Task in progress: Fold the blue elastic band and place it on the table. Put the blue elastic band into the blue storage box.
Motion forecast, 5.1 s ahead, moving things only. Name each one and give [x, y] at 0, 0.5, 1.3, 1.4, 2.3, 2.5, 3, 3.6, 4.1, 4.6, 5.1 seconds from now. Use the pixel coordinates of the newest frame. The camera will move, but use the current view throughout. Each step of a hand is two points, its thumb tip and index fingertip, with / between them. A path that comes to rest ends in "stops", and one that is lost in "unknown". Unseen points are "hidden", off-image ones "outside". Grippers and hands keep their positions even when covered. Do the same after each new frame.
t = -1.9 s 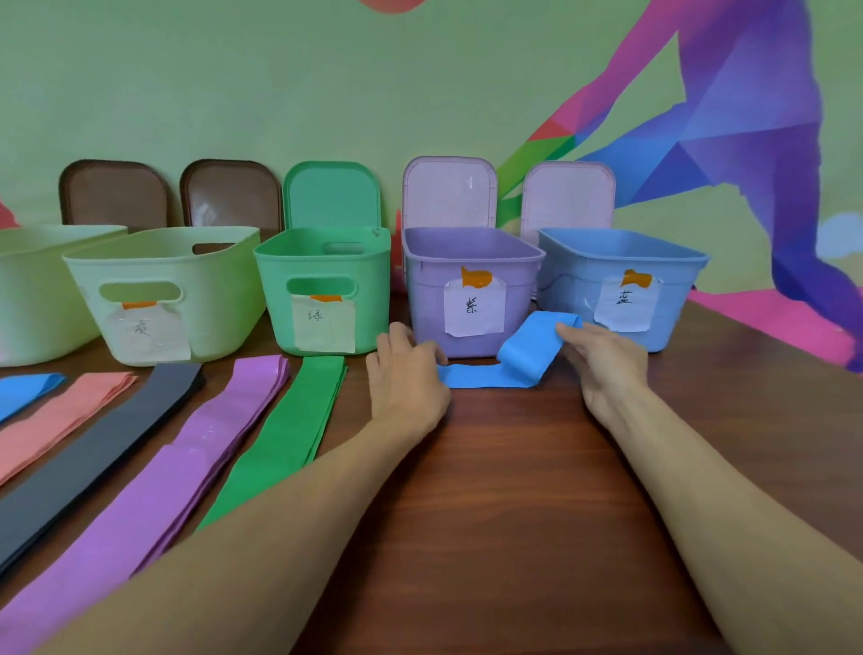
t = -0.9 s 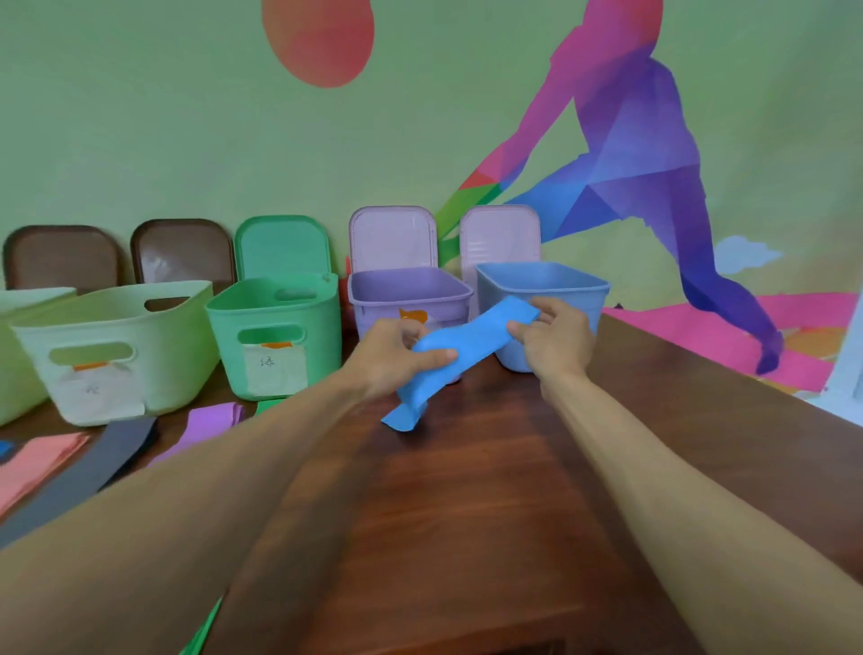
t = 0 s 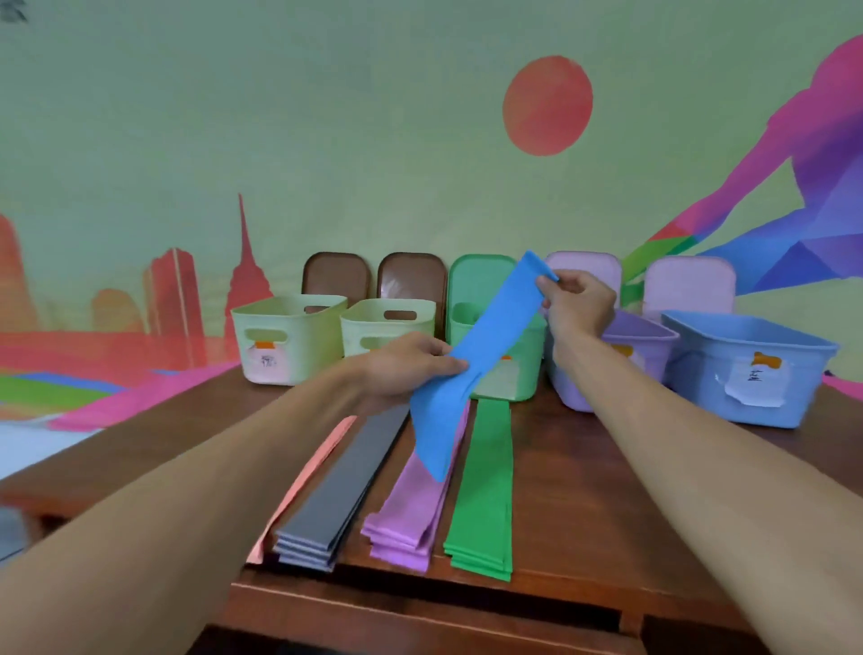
blue elastic band: [469, 362] [266, 404] [246, 464] [246, 466] [244, 481] stops
left hand: [466, 367]/[459, 379] [253, 410]/[266, 417] [230, 448]/[219, 460] [231, 456]/[221, 463] [294, 417]/[300, 421] [334, 414]/[340, 416] [400, 388]/[403, 384] [362, 373]/[364, 359] [316, 325]/[320, 331] [229, 305]/[242, 314] [289, 372]/[298, 375]
right hand: [536, 279]/[545, 277] [370, 334]/[377, 327] [311, 390]/[313, 391] [312, 390]/[313, 392] [351, 390]/[348, 395] [390, 395]/[389, 396] [498, 380]/[499, 384] [413, 361]/[412, 364] [377, 324]/[379, 333] [313, 293]/[313, 306] [340, 365]/[335, 373]

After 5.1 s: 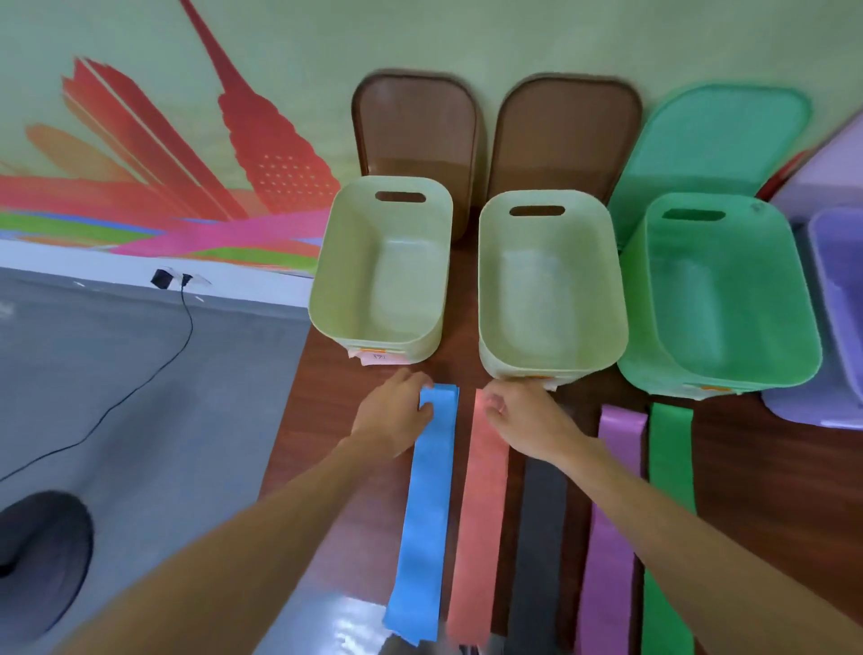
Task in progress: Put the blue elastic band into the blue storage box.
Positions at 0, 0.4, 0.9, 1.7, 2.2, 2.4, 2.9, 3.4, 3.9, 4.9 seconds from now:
blue elastic band: [427, 506] [427, 509] [425, 511] [415, 516] [386, 508] [421, 517] outside hidden outside hidden
blue elastic band: hidden hidden [444, 408] [442, 473] [417, 569] [449, 591] outside outside outside hidden
left hand: [425, 403]/[430, 384] [432, 391]/[433, 382] [410, 400]/[412, 397] [390, 407]/[396, 406] [392, 430]/[396, 427] [453, 460]/[461, 445] outside unknown
right hand: [491, 404]/[483, 402] [485, 419]/[472, 406] [445, 389]/[447, 371] [447, 399]/[447, 395] [456, 485]/[453, 478] [514, 509]/[512, 517] outside unknown

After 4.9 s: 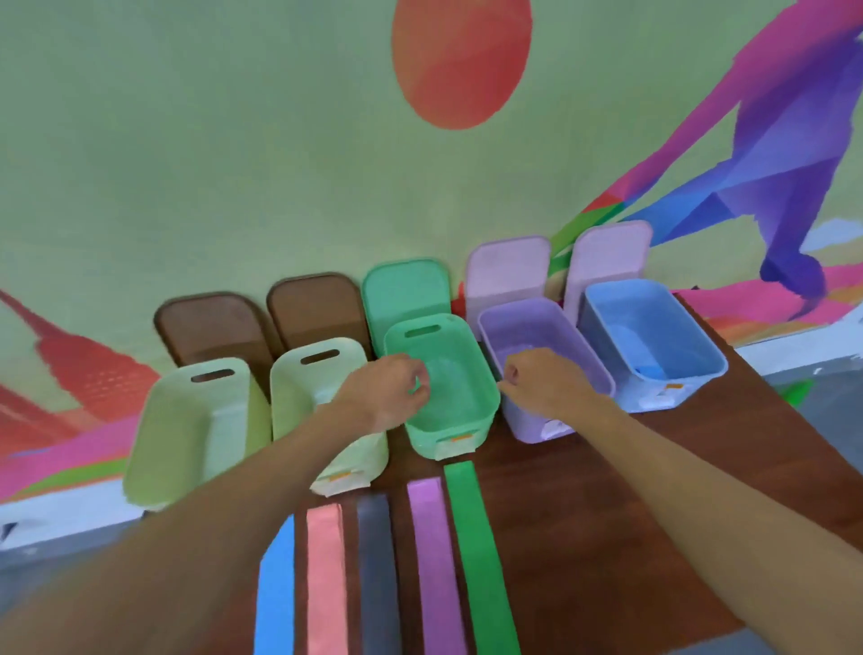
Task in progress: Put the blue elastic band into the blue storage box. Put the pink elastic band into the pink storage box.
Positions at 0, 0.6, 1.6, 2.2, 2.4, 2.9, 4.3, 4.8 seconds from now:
blue elastic band: [276, 594] [276, 594] [242, 643] [176, 538] [262, 490] [565, 326] hidden hidden
left hand: [426, 382]/[426, 384] [212, 561]/[231, 548] [252, 525]/[253, 517] [203, 465]/[200, 463] [259, 412]/[258, 411] [524, 272]/[521, 268] [552, 372]/[574, 367] [331, 500]/[349, 496]
right hand: [503, 377]/[515, 386] [290, 513]/[296, 509] [288, 554]/[297, 534] [254, 525]/[278, 490] [306, 478]/[318, 473] [574, 331]/[580, 335] [619, 353]/[610, 353] [427, 466]/[427, 467]

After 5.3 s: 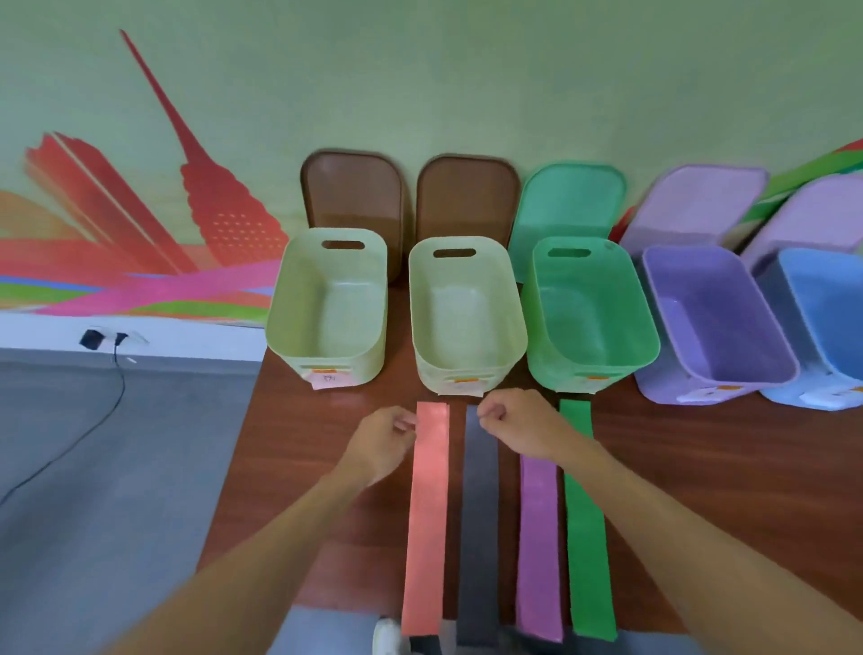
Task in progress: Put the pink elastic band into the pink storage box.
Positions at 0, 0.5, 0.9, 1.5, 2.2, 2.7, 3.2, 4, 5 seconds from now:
pink elastic band: [427, 513] [427, 513] [428, 508] [408, 507] [360, 457] [302, 313] [297, 241] [327, 327] [327, 327]
pink elastic band: hidden hidden hidden [434, 480] [428, 493] [397, 294] [348, 210] [358, 318] [358, 318]
pink elastic band: hidden hidden hidden hidden hidden [380, 545] [380, 545] [380, 545] [434, 500]
left hand: [407, 435]/[416, 424] [427, 404]/[425, 396] [415, 414]/[415, 410] [365, 415]/[372, 413] [301, 384]/[305, 385] [252, 226]/[252, 232] [225, 137]/[235, 136] [332, 358]/[347, 354] [429, 416]/[430, 415]
right hand: [486, 415]/[478, 416] [491, 422]/[483, 416] [461, 420]/[453, 414] [445, 413]/[442, 407] [398, 406]/[398, 407] [337, 213]/[370, 229] [312, 96]/[325, 112] [410, 326]/[402, 334] [490, 433]/[484, 435]

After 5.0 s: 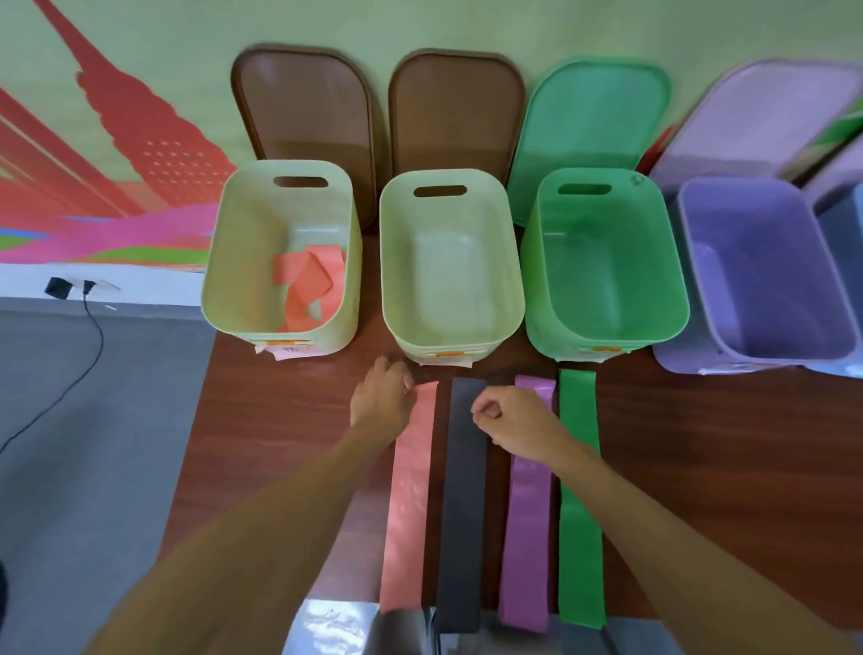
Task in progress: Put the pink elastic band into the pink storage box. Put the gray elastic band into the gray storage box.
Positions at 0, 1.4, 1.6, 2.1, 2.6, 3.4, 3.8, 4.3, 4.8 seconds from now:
pink elastic band: [410, 493] [254, 254] [267, 225] [312, 281] stops
gray elastic band: [462, 500] [462, 500] [462, 500] [462, 500] [462, 500] [462, 500] [462, 500] [493, 527] [453, 522]
left hand: [410, 390]/[410, 389] [73, 215]/[83, 216] [107, 204]/[113, 202] [254, 322]/[258, 312] [373, 451]/[392, 444] [468, 399]/[472, 376] [468, 398]/[463, 370] [458, 405]/[463, 397] [393, 397]/[402, 386]
right hand: [478, 414]/[471, 414] [219, 201]/[212, 202] [240, 162]/[223, 163] [330, 255]/[321, 252] [499, 467]/[491, 465] [582, 424]/[571, 419] [585, 437]/[572, 433] [550, 439]/[537, 433] [473, 392]/[474, 373]

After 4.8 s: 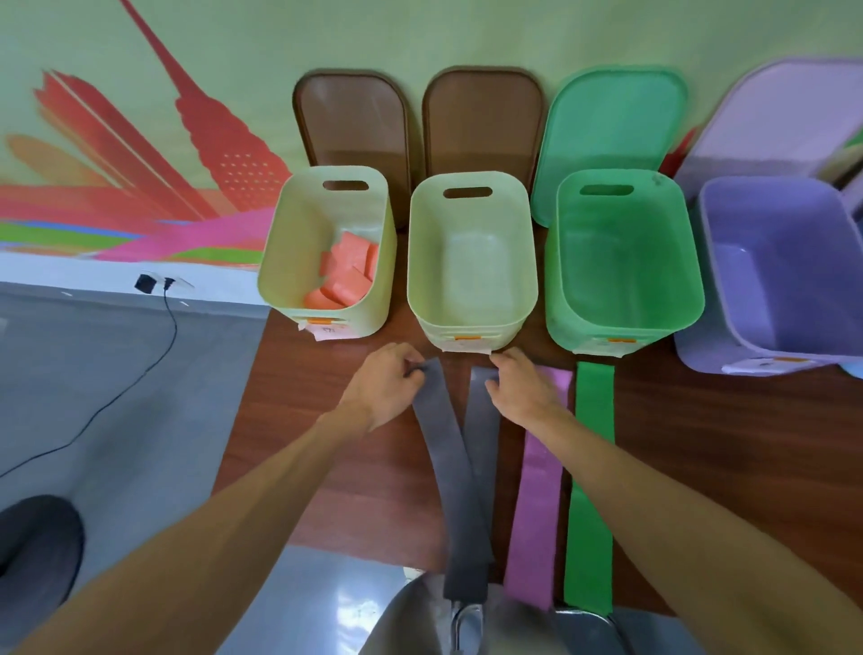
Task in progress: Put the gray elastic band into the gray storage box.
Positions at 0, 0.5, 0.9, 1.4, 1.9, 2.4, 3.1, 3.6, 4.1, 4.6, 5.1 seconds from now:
gray elastic band: [454, 475] [444, 460] [445, 443] [439, 347] [446, 192] [450, 253] [445, 298] stops
gray elastic band: [481, 432] [481, 452] [490, 458] [494, 386] [524, 190] [497, 243] [499, 306] stops
gray elastic band: hidden hidden [471, 464] [471, 464] [471, 464] [471, 464] [471, 464] [471, 464] [494, 464] [444, 472] [338, 560]
gray elastic band: hidden hidden hidden hidden hidden hidden hidden hidden hidden [480, 446] [485, 474]
left hand: [413, 372]/[422, 364] [404, 368]/[411, 363] [415, 365]/[424, 362] [410, 287]/[417, 281] [401, 8]/[418, 7] [444, 185]/[443, 189] [453, 373]/[462, 372] [487, 385]/[483, 359] [472, 383]/[477, 376] [409, 380]/[414, 371] [403, 362]/[409, 360]
right hand: [489, 376]/[492, 361] [493, 378]/[501, 373] [496, 390]/[504, 385] [505, 324]/[540, 329] outside/[608, 9] [498, 166]/[515, 176] [534, 373]/[539, 378] [552, 393]/[551, 398] [532, 394]/[530, 397] [487, 388]/[495, 375] [499, 383]/[515, 379]

